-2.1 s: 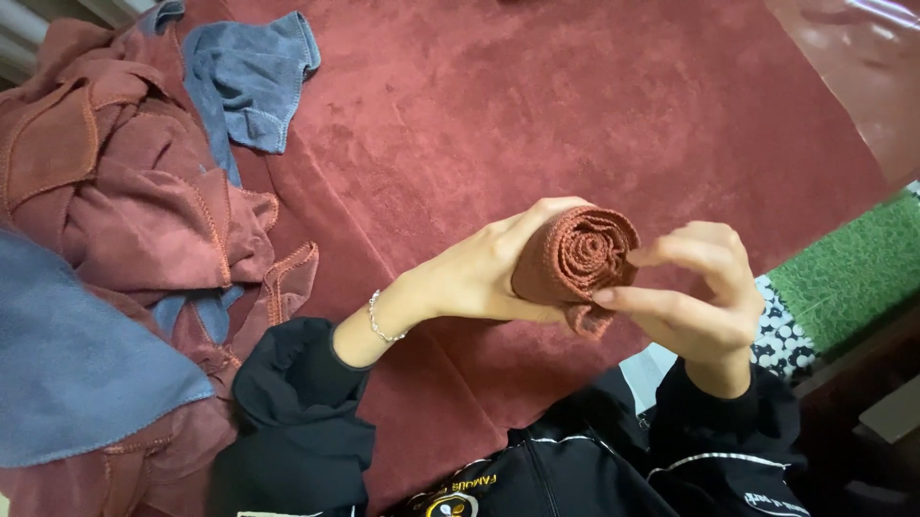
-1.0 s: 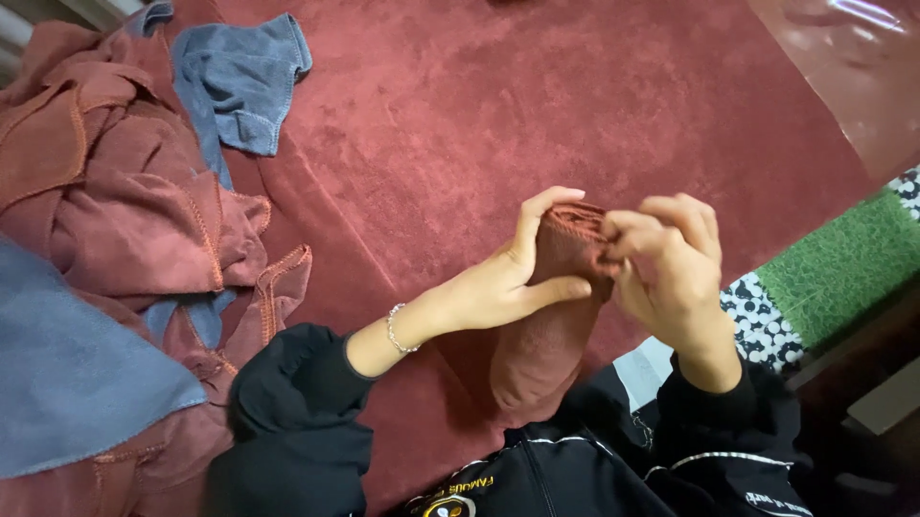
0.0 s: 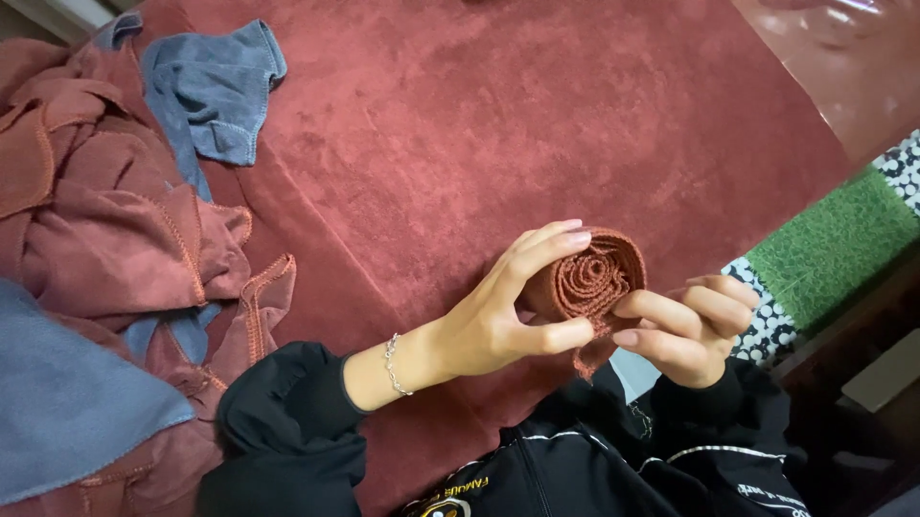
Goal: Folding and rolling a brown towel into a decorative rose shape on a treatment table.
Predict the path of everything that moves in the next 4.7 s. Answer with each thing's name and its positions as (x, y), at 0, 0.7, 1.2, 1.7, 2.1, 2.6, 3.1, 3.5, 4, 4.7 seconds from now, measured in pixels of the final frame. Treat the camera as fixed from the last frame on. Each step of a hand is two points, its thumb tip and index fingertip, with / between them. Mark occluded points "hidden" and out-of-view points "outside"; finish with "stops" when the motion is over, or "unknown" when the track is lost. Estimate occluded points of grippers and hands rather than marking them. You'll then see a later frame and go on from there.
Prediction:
rolled brown towel: (575, 290) (579, 292) (565, 322) (561, 321) (556, 319) (557, 321) (561, 321) (565, 315) (573, 307) (563, 264)
left hand: (583, 335)/(578, 242) (578, 332)/(578, 244) (589, 315)/(593, 284) (583, 301)/(593, 279) (577, 291)/(580, 279) (573, 290)/(563, 283) (588, 305)/(567, 286) (599, 320)/(565, 286) (595, 311)/(577, 284) (572, 302)/(574, 271)
right hand: (648, 328)/(629, 324) (618, 315)/(603, 300) (595, 298)/(619, 284) (596, 280)/(595, 279) (590, 294)/(578, 293) (577, 298)/(582, 285) (592, 298)/(591, 288) (592, 295)/(593, 278) (600, 309)/(604, 278) (590, 297)/(598, 284)

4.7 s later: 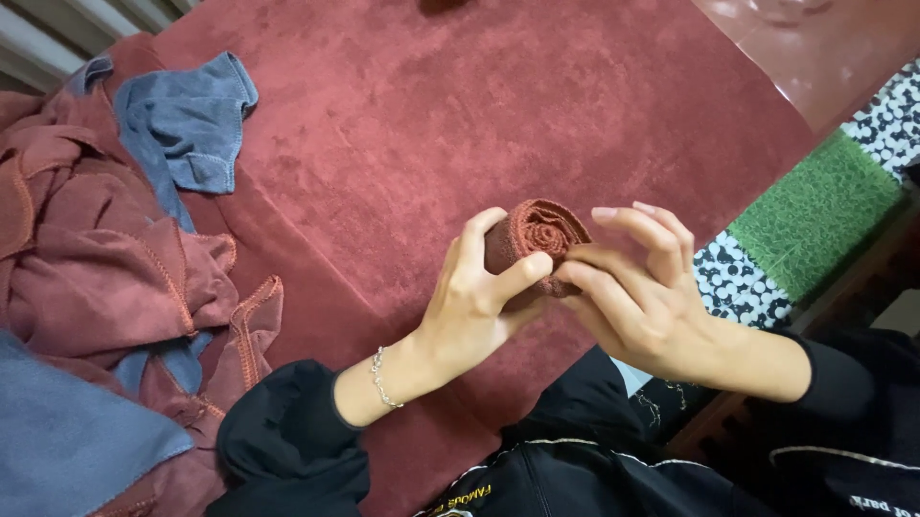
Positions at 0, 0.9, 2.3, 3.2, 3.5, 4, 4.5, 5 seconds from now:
rolled brown towel: (532, 256) (533, 249) (531, 254) (530, 263) (532, 261) (526, 253) (521, 245) (517, 235)
left hand: (548, 293)/(544, 261) (537, 291)/(543, 249) (548, 297)/(540, 253) (548, 307)/(539, 282) (545, 296)/(528, 274) (541, 295)/(523, 258) (535, 282)/(516, 244) (518, 268)/(502, 248)
right hand: (558, 284)/(565, 270) (526, 288)/(554, 267) (533, 303)/(540, 297) (564, 289)/(553, 289) (538, 304)/(547, 277) (544, 280)/(529, 265) (502, 299)/(539, 259) (510, 304)/(528, 245)

